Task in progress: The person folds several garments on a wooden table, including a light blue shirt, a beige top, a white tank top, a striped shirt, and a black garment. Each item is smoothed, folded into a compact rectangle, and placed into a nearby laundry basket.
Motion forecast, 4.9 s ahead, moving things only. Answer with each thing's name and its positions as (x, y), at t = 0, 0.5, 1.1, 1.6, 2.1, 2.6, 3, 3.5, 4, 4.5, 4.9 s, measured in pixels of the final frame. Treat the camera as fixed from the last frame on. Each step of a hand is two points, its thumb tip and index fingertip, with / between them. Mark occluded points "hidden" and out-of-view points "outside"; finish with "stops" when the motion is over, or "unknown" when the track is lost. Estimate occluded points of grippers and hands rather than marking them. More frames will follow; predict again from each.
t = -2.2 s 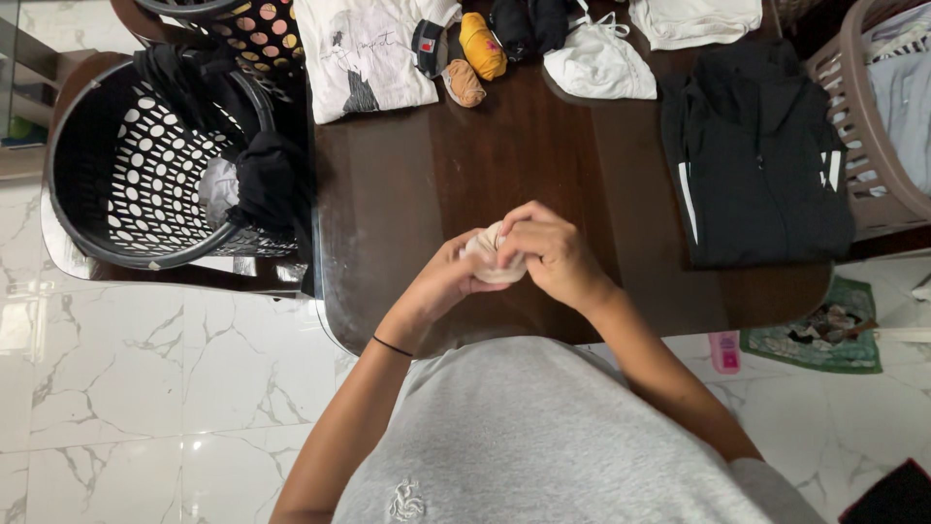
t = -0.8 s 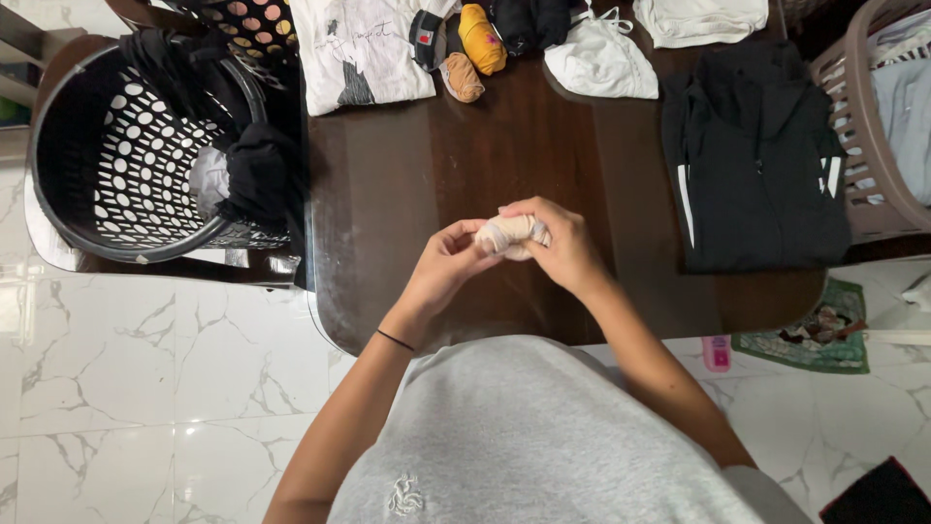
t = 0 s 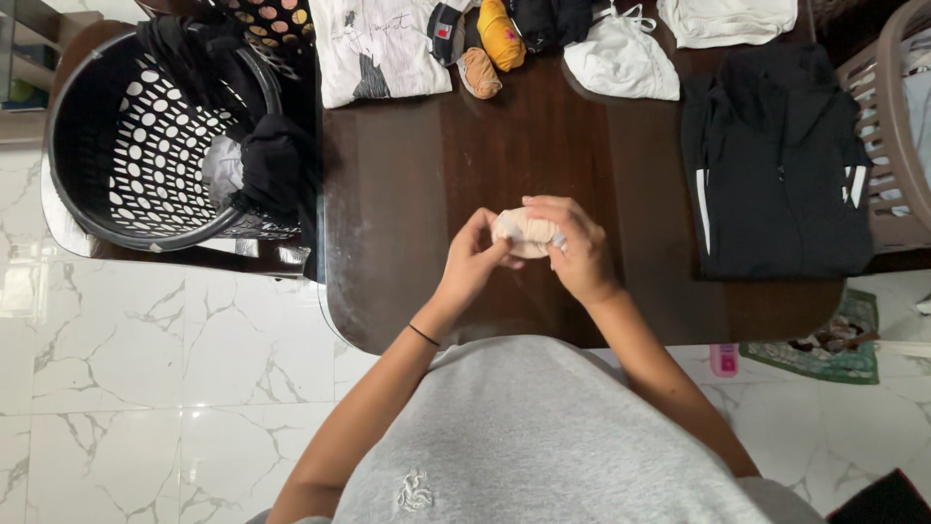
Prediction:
rolled beige socks: (528, 231) (520, 238) (528, 224) (509, 215) (466, 147) (438, 94) stops
white tank top: (223, 169) (223, 169) (223, 169) (223, 169) (223, 169) (223, 169) (223, 169) (167, 184) (103, 126) (416, 176) (474, 222)
left hand: (507, 238)/(502, 234) (506, 241)/(519, 217) (499, 243)/(516, 211) (472, 232)/(477, 219) (440, 210)/(431, 193) (370, 219)/(369, 205) (239, 234)/(231, 217) (246, 237)/(225, 213) (288, 246)/(269, 222) (312, 183)/(308, 177) (352, 205)/(332, 175)
right hand: (547, 230)/(533, 211) (539, 244)/(518, 214) (539, 228)/(558, 232) (537, 227)/(526, 201) (509, 167)/(508, 145) (403, 192)/(391, 190) (286, 217)/(275, 210) (309, 206)/(308, 199) (222, 112)/(238, 87) (612, 100)/(626, 93) (652, 203)/(674, 196)

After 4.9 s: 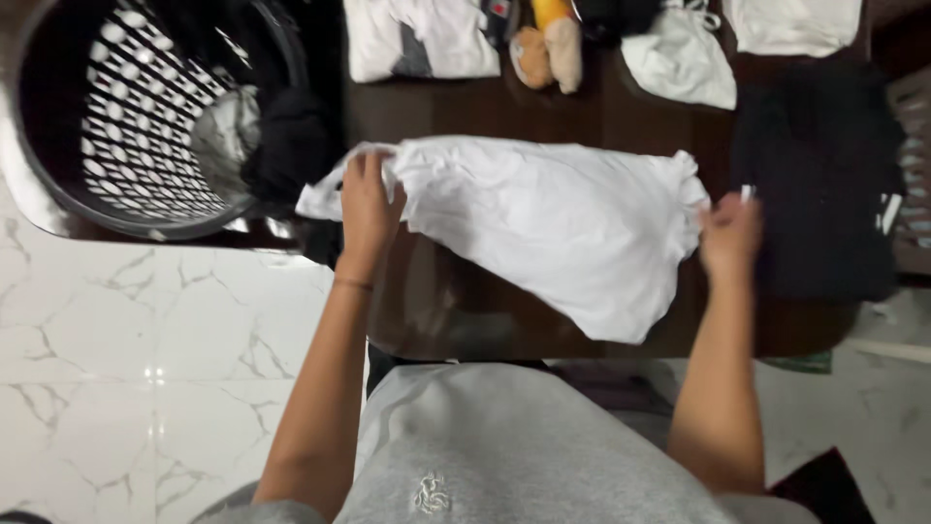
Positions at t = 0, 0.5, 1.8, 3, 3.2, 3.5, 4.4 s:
white tank top: (545, 218) (548, 214) (526, 196) (521, 191) (529, 199) (530, 196) (538, 204)
left hand: (405, 183)/(390, 149) (431, 214)/(418, 212) (347, 238)/(341, 210) (407, 305)/(411, 276) (408, 302)/(410, 283) (402, 299)/(403, 281) (383, 284)/(373, 258)
right hand: (701, 211)/(726, 206) (644, 261)/(655, 253) (608, 277)/(638, 242) (682, 270)/(689, 260) (678, 290)/(696, 279) (635, 246)/(627, 233) (649, 280)/(639, 266)

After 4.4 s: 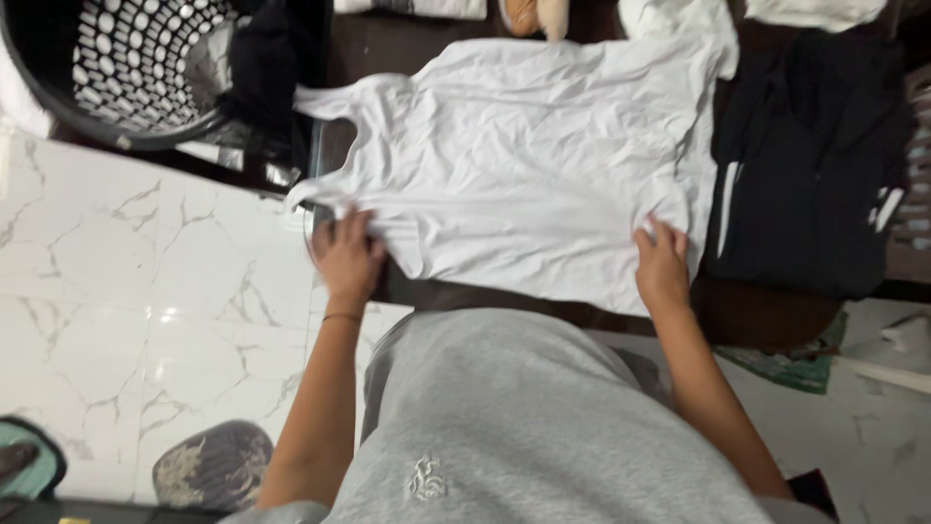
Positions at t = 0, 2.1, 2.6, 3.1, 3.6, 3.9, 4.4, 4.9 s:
white tank top: (538, 167) outside (579, 120) (566, 132) (571, 146) (544, 140) (556, 96) (545, 111)
right hand: (648, 254)/(638, 240) outside (724, 249)/(726, 251) (730, 253)/(732, 256) (726, 254)/(724, 254) (730, 255)/(731, 252) (759, 111)/(760, 97) (705, 133)/(722, 120)

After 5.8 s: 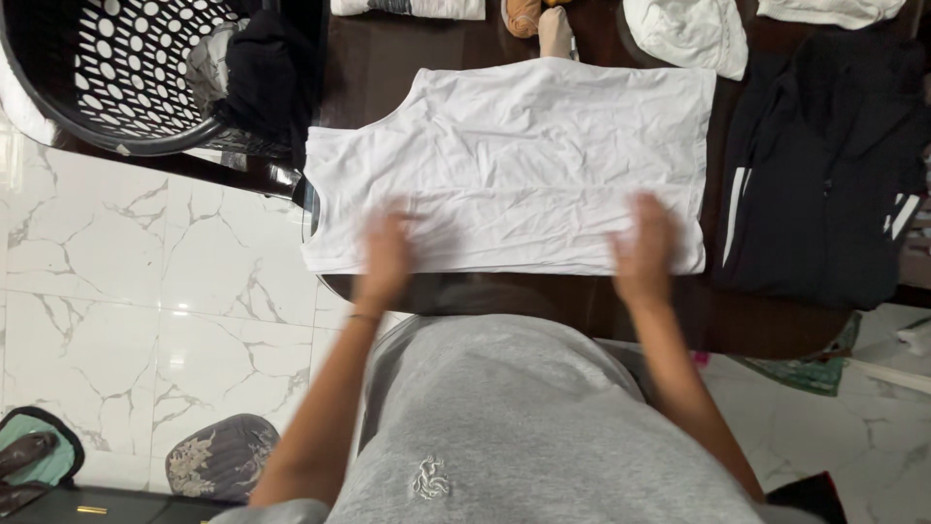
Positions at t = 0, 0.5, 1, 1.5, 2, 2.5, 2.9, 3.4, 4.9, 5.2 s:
white tank top: (524, 175) (533, 190) (526, 209) (511, 219) (498, 214) (638, 220) (554, 219) (559, 213) (508, 216) (501, 213)
left hand: (395, 247)/(404, 221) (382, 168)/(379, 131) (428, 137)/(427, 128) (435, 238)/(426, 207) (440, 260)/(424, 216) (438, 235)/(441, 219) (482, 218)/(470, 191) (488, 230)/(470, 181) (403, 203)/(388, 205) (404, 208)/(380, 224)
right hand: (616, 238)/(641, 203) (692, 180)/(706, 151) (673, 156)/(678, 145) (669, 234)/(691, 210) (656, 228)/(690, 224) (791, 219)/(839, 192) (574, 275)/(573, 247) (547, 287)/(542, 269) (677, 244)/(688, 251) (643, 261)/(667, 266)

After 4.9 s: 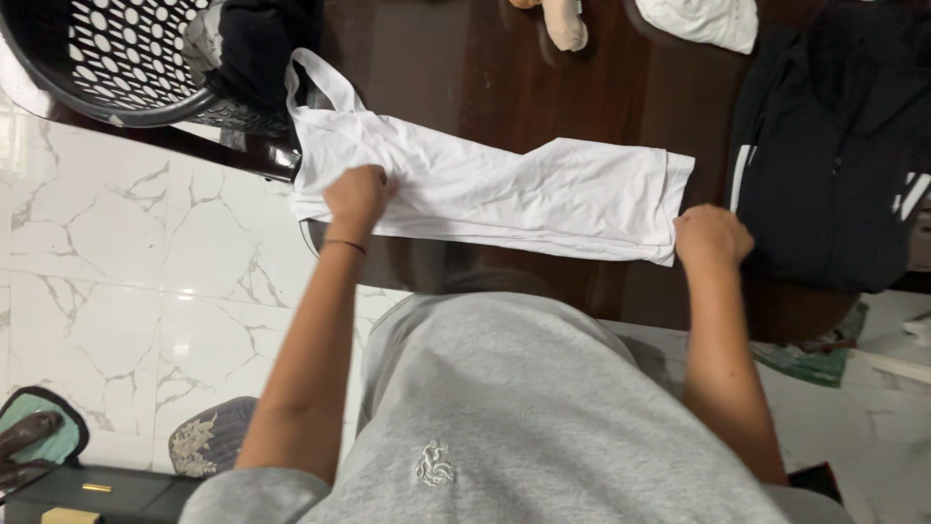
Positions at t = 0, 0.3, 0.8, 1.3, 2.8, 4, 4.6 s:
white tank top: (502, 196) (496, 194) (530, 157) (519, 147) (538, 150) (532, 156) (529, 144)
left hand: (396, 186)/(380, 188) (397, 191)/(373, 208) (390, 112)/(374, 93) (403, 173)/(387, 174) (297, 221)/(299, 214) (288, 217)/(283, 199) (447, 222)/(437, 210)
right hand: (674, 222)/(686, 228) (640, 240)/(665, 244) (728, 137)/(742, 132) (659, 189)/(679, 190) (750, 246)/(754, 242) (800, 219)/(796, 214) (793, 212)/(789, 210)

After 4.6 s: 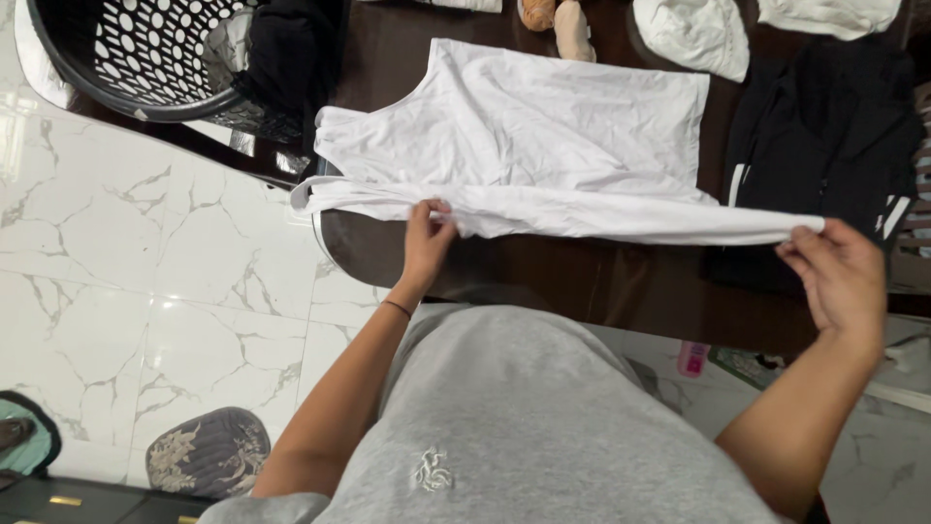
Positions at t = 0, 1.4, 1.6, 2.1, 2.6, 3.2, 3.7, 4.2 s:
white tank top: (545, 153) (615, 121) (594, 154) (574, 171) (582, 173) (574, 155) (578, 143) (568, 152)
left hand: (460, 224)/(451, 212) (397, 208)/(415, 176) (446, 272)/(456, 250) (428, 159)/(430, 167) (301, 156)/(315, 151) (469, 278)/(470, 263) (450, 163)/(442, 159) (443, 189)/(442, 169)

